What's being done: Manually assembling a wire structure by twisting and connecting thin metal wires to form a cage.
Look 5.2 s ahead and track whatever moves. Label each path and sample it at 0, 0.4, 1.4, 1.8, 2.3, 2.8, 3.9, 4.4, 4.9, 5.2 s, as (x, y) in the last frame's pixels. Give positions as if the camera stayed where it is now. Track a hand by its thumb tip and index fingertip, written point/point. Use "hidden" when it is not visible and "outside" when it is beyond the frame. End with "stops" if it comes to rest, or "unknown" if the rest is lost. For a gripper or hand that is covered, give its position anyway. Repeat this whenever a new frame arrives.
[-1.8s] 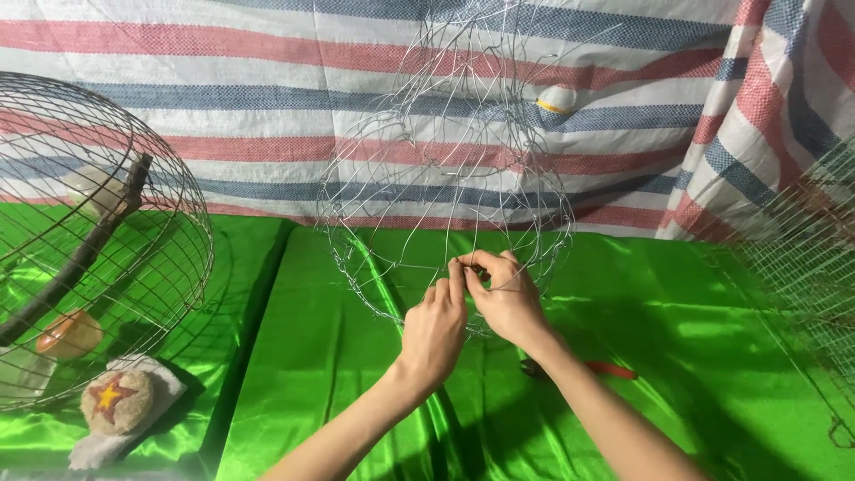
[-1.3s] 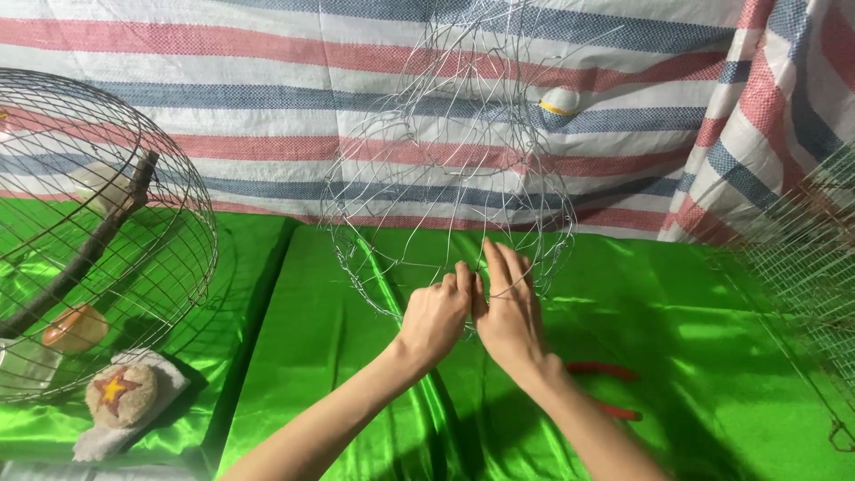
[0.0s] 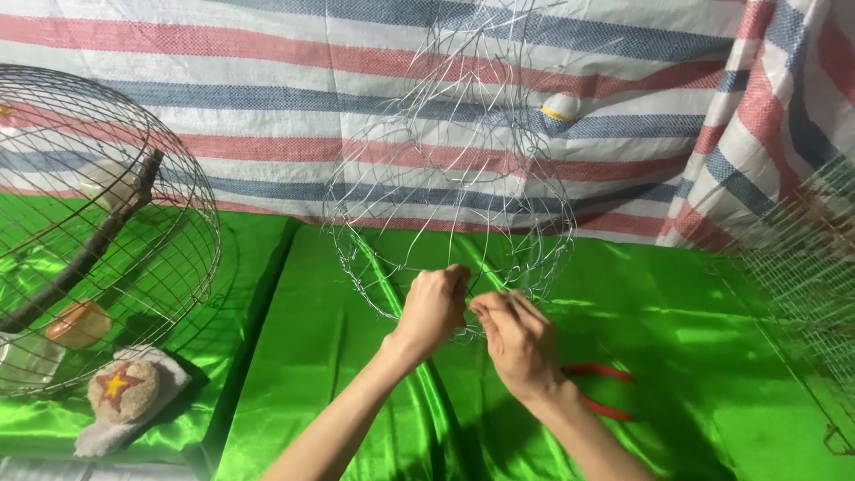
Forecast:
left hand: (463, 277)/(467, 294) (466, 284)/(475, 286) (424, 298)/(438, 272) (432, 312)/(427, 309) (428, 328)/(433, 325) (427, 329)/(432, 326) (401, 335)/(395, 319) (421, 340)/(421, 319) (421, 322)/(428, 313) (416, 323)/(425, 309)
right hand: (481, 305)/(477, 308) (493, 257)/(479, 271) (489, 190)/(489, 216) (500, 188)/(489, 202) (521, 158)/(514, 160) (505, 150)/(498, 162) (490, 132)/(496, 157) (495, 128)/(495, 150) (501, 110)/(495, 130) (499, 106)/(494, 127)

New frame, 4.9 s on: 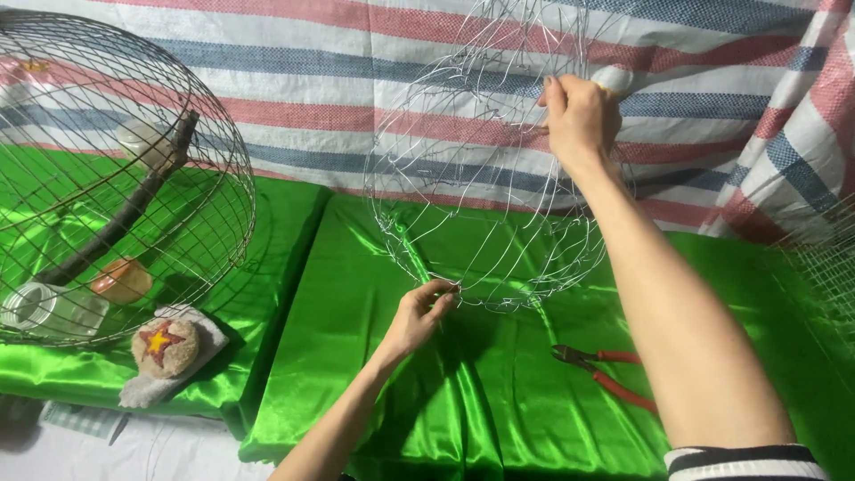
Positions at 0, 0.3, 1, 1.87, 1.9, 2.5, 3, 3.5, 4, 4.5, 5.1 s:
unfinished silver wire cage: (497, 152) (494, 154) (500, 154) (462, 178) (462, 179) (469, 183) (477, 204) (505, 220) (516, 222) (512, 221) (475, 192)
left hand: (453, 298)/(460, 290) (447, 299)/(457, 286) (435, 283)/(440, 277) (349, 319)/(338, 301) (344, 312)/(335, 293) (509, 154)/(492, 161) (525, 182)/(510, 174) (497, 153)/(492, 148) (511, 165)/(491, 163) (522, 169)/(499, 175) (526, 178)/(502, 159)
right hand: (553, 78)/(544, 99) (552, 73)/(543, 97) (570, 70)/(554, 96) (512, 127)/(503, 163) (510, 129)/(501, 165) (499, 145)/(512, 174) (511, 144)/(519, 174) (572, 214)/(570, 209) (566, 259)/(590, 256) (548, 249)/(565, 223) (536, 195)/(526, 172)

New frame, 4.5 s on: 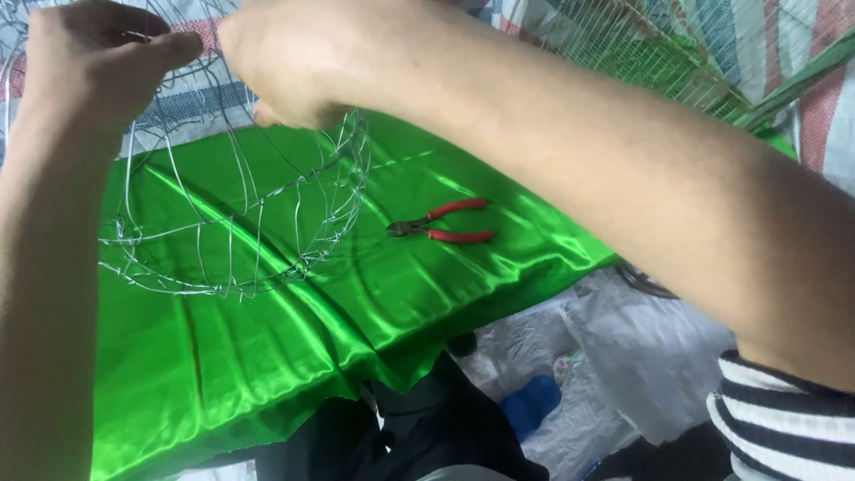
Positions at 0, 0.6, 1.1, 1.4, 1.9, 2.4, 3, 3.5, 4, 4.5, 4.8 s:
unfinished silver wire cage: (220, 107) (153, 86) (139, 84) (143, 81) (147, 79) (139, 77) (148, 81) (154, 84) (156, 83) (138, 78) (136, 78)
left hand: (205, 38)/(182, 57) (204, 46)/(177, 34) (170, 41)/(153, 21) (175, 46)/(160, 25) (172, 54)/(147, 21) (177, 148)/(179, 145) (148, 97)/(131, 51) (189, 103)/(174, 83) (188, 96)/(197, 94) (188, 99)/(183, 73) (186, 99)/(188, 84)
right hand: (263, 122)/(272, 86) (220, 62)/(197, 38) (222, 90)/(197, 81) (198, 88)/(176, 81) (190, 81)/(183, 79) (193, 81)/(186, 85) (191, 64)/(184, 60) (185, 62)/(177, 60) (180, 59)/(165, 57) (125, 8)/(141, 25) outside/(129, 7)

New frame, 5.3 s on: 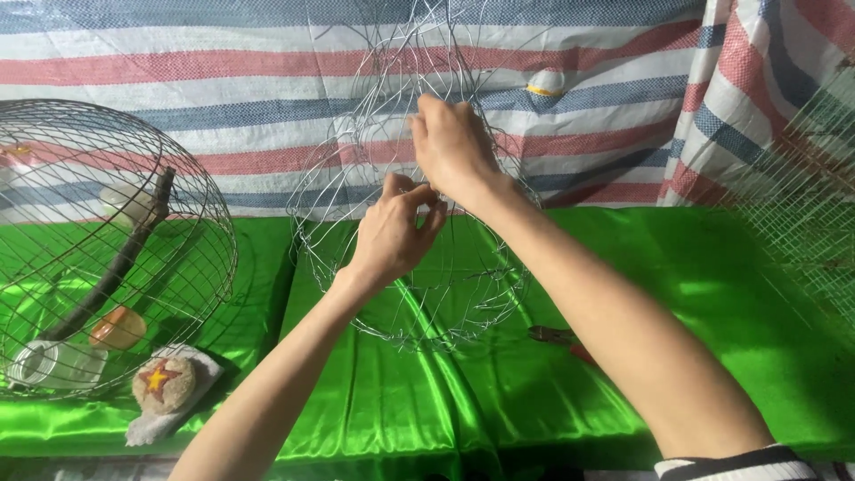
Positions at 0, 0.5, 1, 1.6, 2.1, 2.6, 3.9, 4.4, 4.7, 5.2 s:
left hand: (443, 207)/(439, 211) (436, 205)/(440, 207) (445, 199)/(437, 188) (442, 184)/(433, 188) (430, 184)/(431, 196) (435, 185)/(433, 190) (426, 192)/(418, 194) (434, 192)/(419, 201) (437, 189)/(420, 197) (436, 185)/(428, 188)
right hand: (415, 123)/(422, 137) (448, 109)/(435, 129) (442, 113)/(437, 120) (434, 115)/(434, 121) (439, 116)/(437, 99) (444, 119)/(442, 104) (545, 201)/(535, 194) (531, 183)/(521, 176) (463, 189)/(454, 180) (452, 177)/(443, 176)

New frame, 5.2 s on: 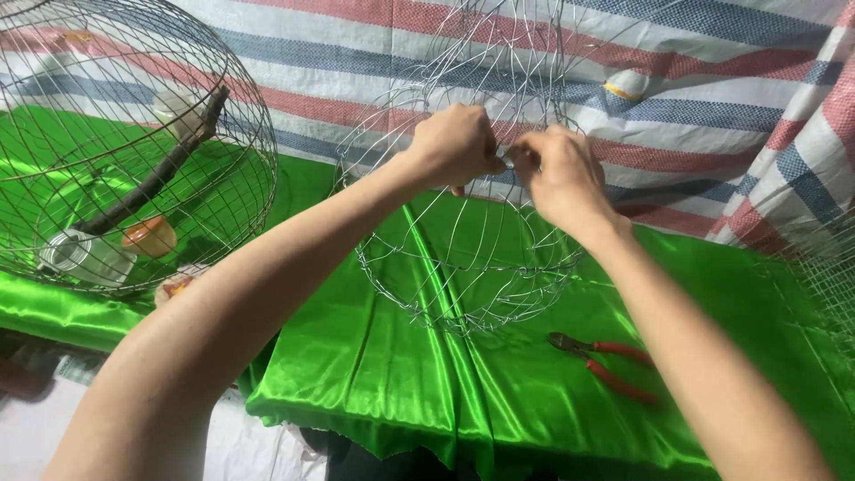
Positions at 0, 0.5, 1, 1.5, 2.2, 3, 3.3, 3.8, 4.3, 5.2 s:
left hand: (501, 165)/(490, 166) (499, 166)/(491, 167) (504, 161)/(490, 171) (500, 162)/(488, 169) (515, 166)/(496, 176) (464, 163)/(504, 159) (460, 172)/(489, 140) (469, 163)/(479, 147) (471, 160)/(484, 153) (456, 186)/(451, 172)
right hand: (522, 160)/(511, 156) (517, 168)/(507, 162) (515, 171)/(506, 167) (542, 138)/(532, 121) (536, 64)/(538, 16) (570, 104)/(555, 58) (570, 143)/(562, 101) (530, 166)/(522, 156) (513, 162)/(507, 174) (509, 169)/(507, 175)

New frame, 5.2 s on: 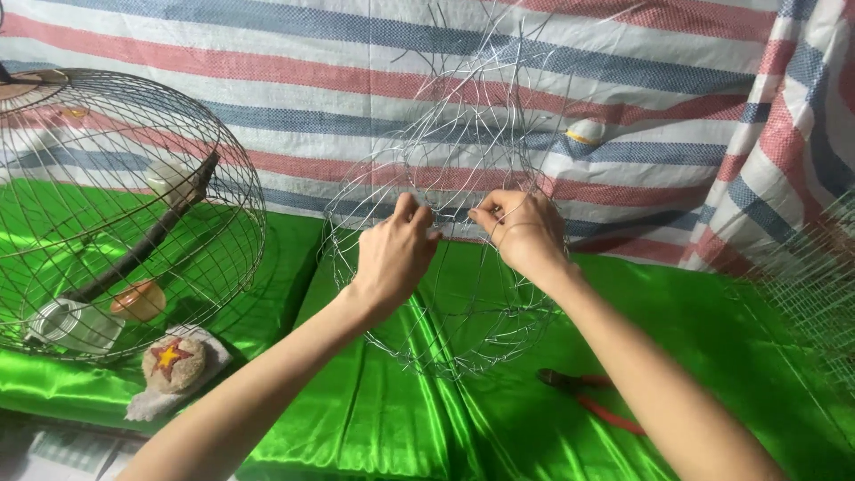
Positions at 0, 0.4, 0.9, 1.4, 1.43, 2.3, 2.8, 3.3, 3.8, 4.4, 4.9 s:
left hand: (435, 236)/(429, 223) (428, 243)/(439, 232) (429, 240)/(441, 226) (428, 243)/(438, 225) (429, 243)/(437, 224) (450, 254)/(446, 258) (435, 256)/(441, 242) (424, 255)/(440, 231) (435, 248)/(442, 225) (426, 241)/(444, 228) (383, 276)/(404, 260)

